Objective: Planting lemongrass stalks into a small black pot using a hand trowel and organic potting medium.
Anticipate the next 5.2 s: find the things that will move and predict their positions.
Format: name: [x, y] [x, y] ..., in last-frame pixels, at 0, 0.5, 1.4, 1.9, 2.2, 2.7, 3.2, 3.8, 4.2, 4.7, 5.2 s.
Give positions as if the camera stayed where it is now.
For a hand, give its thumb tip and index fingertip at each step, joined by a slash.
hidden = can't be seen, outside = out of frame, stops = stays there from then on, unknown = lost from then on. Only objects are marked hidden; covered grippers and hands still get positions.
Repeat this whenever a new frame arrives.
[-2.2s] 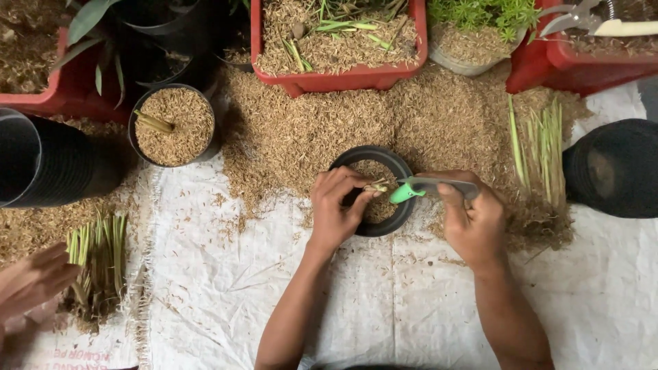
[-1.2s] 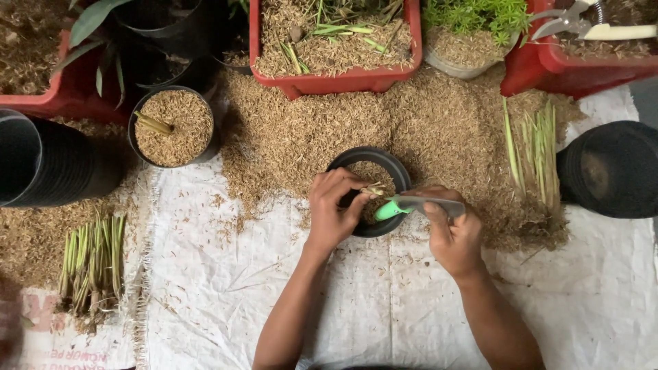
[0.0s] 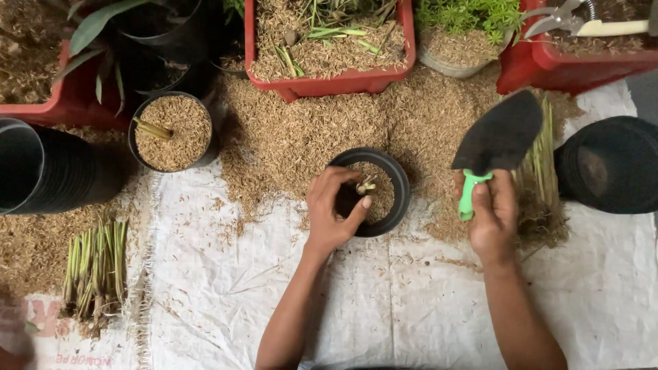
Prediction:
hand trowel with green handle: [491, 149] [438, 209] [443, 190] [423, 181] [445, 171] [428, 197] [441, 213] [433, 187] [434, 180] [435, 174] [428, 200]
left hand: [372, 197]/[362, 174] [337, 193]/[347, 167] [342, 191]/[350, 166] [342, 189]/[352, 164] [343, 189]/[351, 164] [344, 187]/[351, 164] [346, 177]/[349, 160] [328, 176]/[329, 158] [349, 194]/[350, 161] [346, 194]/[353, 157] [350, 191]/[356, 158]
right hand: [478, 185]/[472, 165] [451, 239]/[452, 222] [453, 213]/[456, 194] [451, 209]/[456, 185] [456, 199]/[452, 186] [452, 221]/[438, 211] [461, 232]/[459, 217] [440, 207]/[442, 193] [451, 209]/[455, 185] [450, 204]/[444, 192] [449, 220]/[438, 215]

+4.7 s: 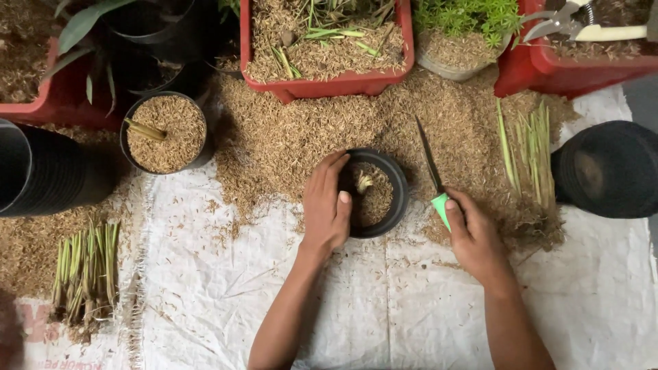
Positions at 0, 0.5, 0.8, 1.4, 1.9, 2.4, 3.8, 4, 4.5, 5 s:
hand trowel with green handle: [434, 175] [426, 201] [436, 207] [442, 194] [455, 189] [423, 164] [390, 158] [391, 158] [429, 181] [410, 209]
left hand: [344, 194]/[352, 157] [348, 191]/[354, 158] [384, 198]/[364, 170] [374, 190]/[362, 183] [371, 188]/[362, 175] [372, 190]/[360, 185] stops
right hand: [449, 205]/[442, 193] [447, 221]/[436, 216] [461, 237]/[458, 226] [459, 215]/[464, 201] [474, 219]/[481, 201] [440, 199]/[449, 177] [392, 165]/[407, 192] [392, 159]/[393, 168] [436, 181]/[427, 181] [417, 207]/[405, 207]

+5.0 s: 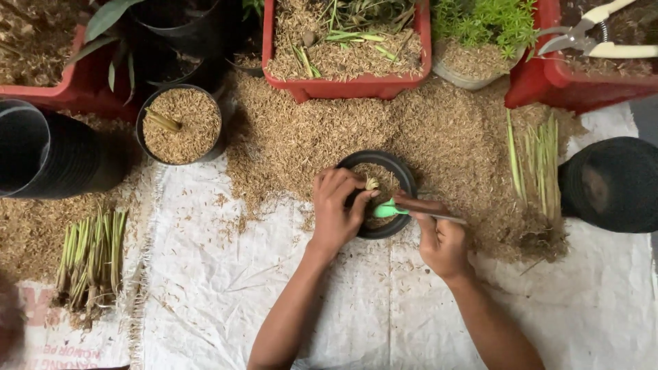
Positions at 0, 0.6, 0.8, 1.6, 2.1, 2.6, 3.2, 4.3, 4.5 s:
hand trowel with green handle: [416, 212] [427, 203] [421, 194] [479, 174] [454, 190] [443, 218] [447, 196] [436, 196] [438, 194]
left hand: [377, 191]/[366, 188] [379, 191]/[365, 188] [378, 191]/[365, 188] [381, 194]/[365, 182] [355, 195]/[356, 167] [359, 193]/[360, 169] [355, 178]/[357, 160] [360, 190]/[365, 164] [361, 190]/[366, 165]
right hand: [423, 209]/[411, 209] [436, 196]/[421, 194] [432, 191]/[417, 187] [430, 181]/[436, 169] [473, 223]/[467, 212] [463, 238]/[463, 237] [461, 212]/[464, 202] [459, 219]/[440, 211] [458, 218]/[438, 218]

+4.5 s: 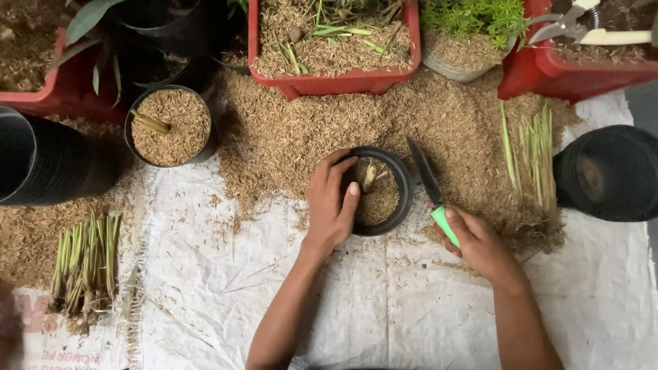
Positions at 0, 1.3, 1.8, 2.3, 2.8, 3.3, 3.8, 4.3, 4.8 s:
hand trowel with green handle: [432, 189] [442, 184] [431, 172] [432, 174] [429, 184] [447, 195] [439, 188] [447, 179] [441, 168]
left hand: [353, 186]/[358, 161] [356, 189]/[348, 165] [385, 198]/[364, 166] [372, 192]/[369, 184] [371, 190]/[366, 184] [373, 188]/[368, 180] [383, 198]/[365, 169] [354, 199]/[358, 161] [351, 204]/[355, 160]
right hand: [452, 212]/[433, 213] [456, 201]/[458, 197] [452, 205]/[460, 182] [448, 208]/[437, 197] [446, 215]/[438, 206] [469, 224]/[470, 209] [456, 211]/[457, 208] [470, 204]/[473, 186] [467, 210]/[476, 183]

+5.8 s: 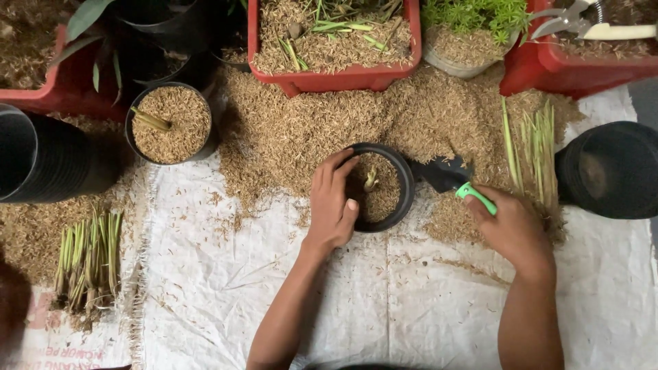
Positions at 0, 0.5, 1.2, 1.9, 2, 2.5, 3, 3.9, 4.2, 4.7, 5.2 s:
hand trowel with green handle: [450, 179] [433, 186] [443, 186] [448, 201] [447, 215] [440, 176] [426, 183] [464, 194] [446, 176] [427, 167] [470, 183]
left hand: [354, 199]/[360, 160] [353, 198]/[358, 160] [353, 199]/[359, 160] [352, 200]/[360, 161] [353, 198]/[360, 161] [359, 200]/[362, 163] [354, 197]/[356, 158] [351, 196]/[351, 156] [349, 197]/[350, 156] [345, 202]/[347, 153] [344, 205]/[352, 158]
right hand: [473, 202]/[473, 188] [467, 221]/[469, 189] [467, 211]/[458, 209] [476, 228]/[470, 218] [473, 235]/[473, 230] [461, 200]/[458, 192] [462, 219]/[461, 183] [497, 221]/[491, 211] [472, 202]/[467, 185] [460, 209]/[466, 178] [496, 216]/[499, 205]

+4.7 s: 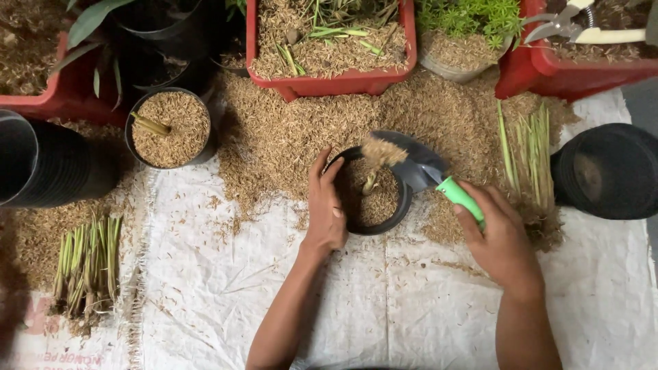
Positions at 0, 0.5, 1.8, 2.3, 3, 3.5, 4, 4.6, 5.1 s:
hand trowel with green handle: [424, 171] [466, 186] [425, 168] [434, 187] [438, 186] [432, 188] [444, 174] [446, 168] [427, 189]
right hand: [457, 211]/[461, 180] [492, 218]/[495, 207] [458, 206]/[455, 185] [453, 204]/[442, 211] [466, 217]/[460, 206] [455, 213]/[452, 199] [476, 205]/[472, 190] [477, 209]/[470, 195] [456, 225]/[451, 218]

